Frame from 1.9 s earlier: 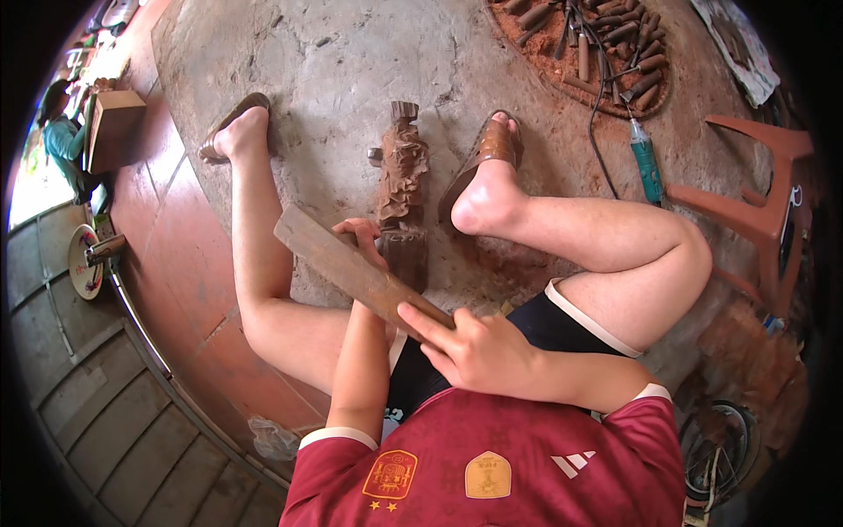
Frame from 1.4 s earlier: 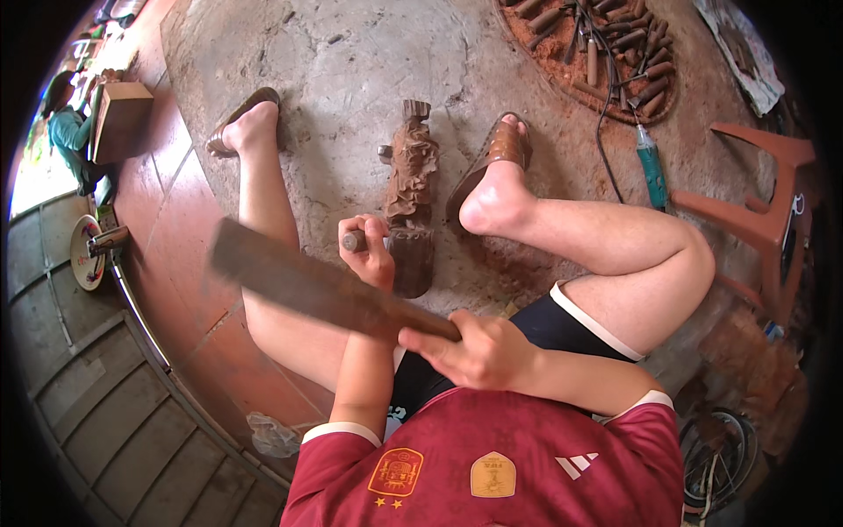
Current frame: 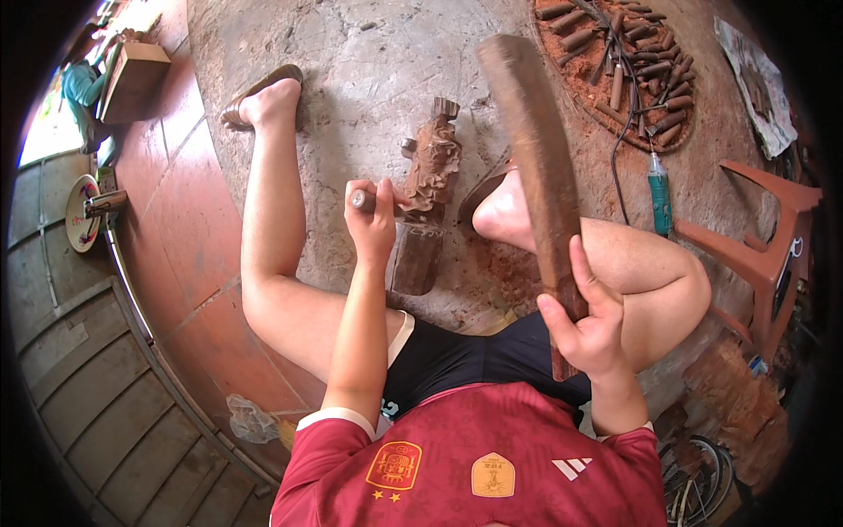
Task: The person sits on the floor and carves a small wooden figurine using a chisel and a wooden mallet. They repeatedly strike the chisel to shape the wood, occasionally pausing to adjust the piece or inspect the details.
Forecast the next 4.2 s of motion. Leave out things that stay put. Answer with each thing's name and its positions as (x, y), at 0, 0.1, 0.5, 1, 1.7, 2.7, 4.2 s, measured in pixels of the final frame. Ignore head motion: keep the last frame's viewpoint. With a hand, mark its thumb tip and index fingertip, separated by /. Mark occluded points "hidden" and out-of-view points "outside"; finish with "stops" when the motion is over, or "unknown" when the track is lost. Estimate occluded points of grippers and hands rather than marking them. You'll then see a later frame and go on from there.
flat wooden mallet: (544, 191) (521, 205) (496, 208) (463, 231) (424, 249) (452, 272) (476, 203)
wood carving chisel: (370, 203) (371, 207) (364, 225) (382, 222) hidden hidden (407, 210)
left hand: (387, 182)/(378, 193) (387, 186)/(380, 197) (379, 205)/(372, 212) (399, 203)/(394, 211) (403, 177)/(418, 174) (438, 172)/(434, 160) (417, 194)/(412, 198)
right hand: (545, 299)/(572, 233) (532, 306)/(555, 240) (514, 315)/(533, 248) (495, 330)/(503, 267) (466, 329)/(457, 283) (485, 341)/(505, 284) (478, 251)/(504, 224)

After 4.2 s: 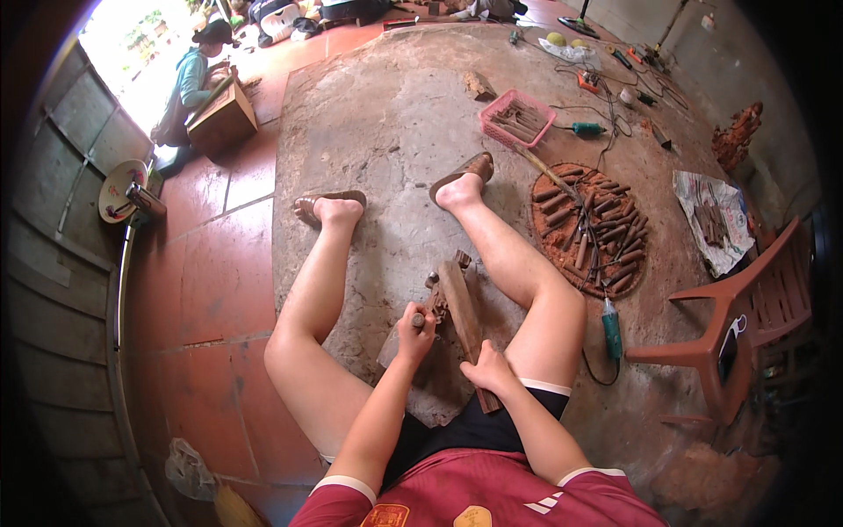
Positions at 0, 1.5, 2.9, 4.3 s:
flat wooden mallet: (468, 329) (502, 321) (504, 329) (440, 342)
wood carving chisel: (419, 323) (430, 320) (414, 303) (426, 324)
right hand: (465, 364)/(486, 349) (507, 346)/(506, 311) (500, 372)/(516, 328) (471, 410)/(472, 374)

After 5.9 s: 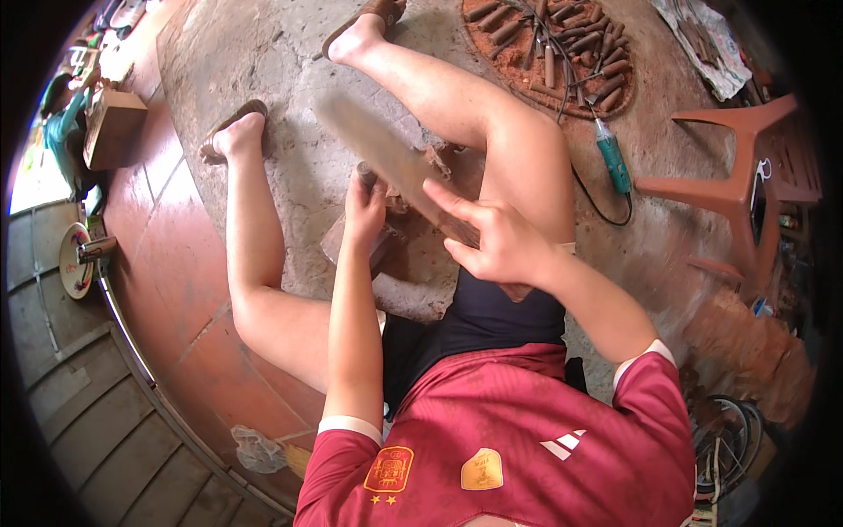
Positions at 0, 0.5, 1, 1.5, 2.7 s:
flat wooden mallet: (415, 182) (377, 166) (402, 171) (447, 157) (387, 202)
wood carving chisel: (367, 179) (367, 192) (367, 205) (346, 197) hidden
left hand: (382, 176)/(380, 166) (380, 179)/(379, 167) (382, 198)/(379, 187) (368, 192)/(364, 190) (369, 202)/(363, 190)
right hand: (458, 240)/(438, 175) (437, 242)/(404, 184) (454, 248)/(424, 170) (483, 239)/(469, 165) (454, 294)/(432, 242)

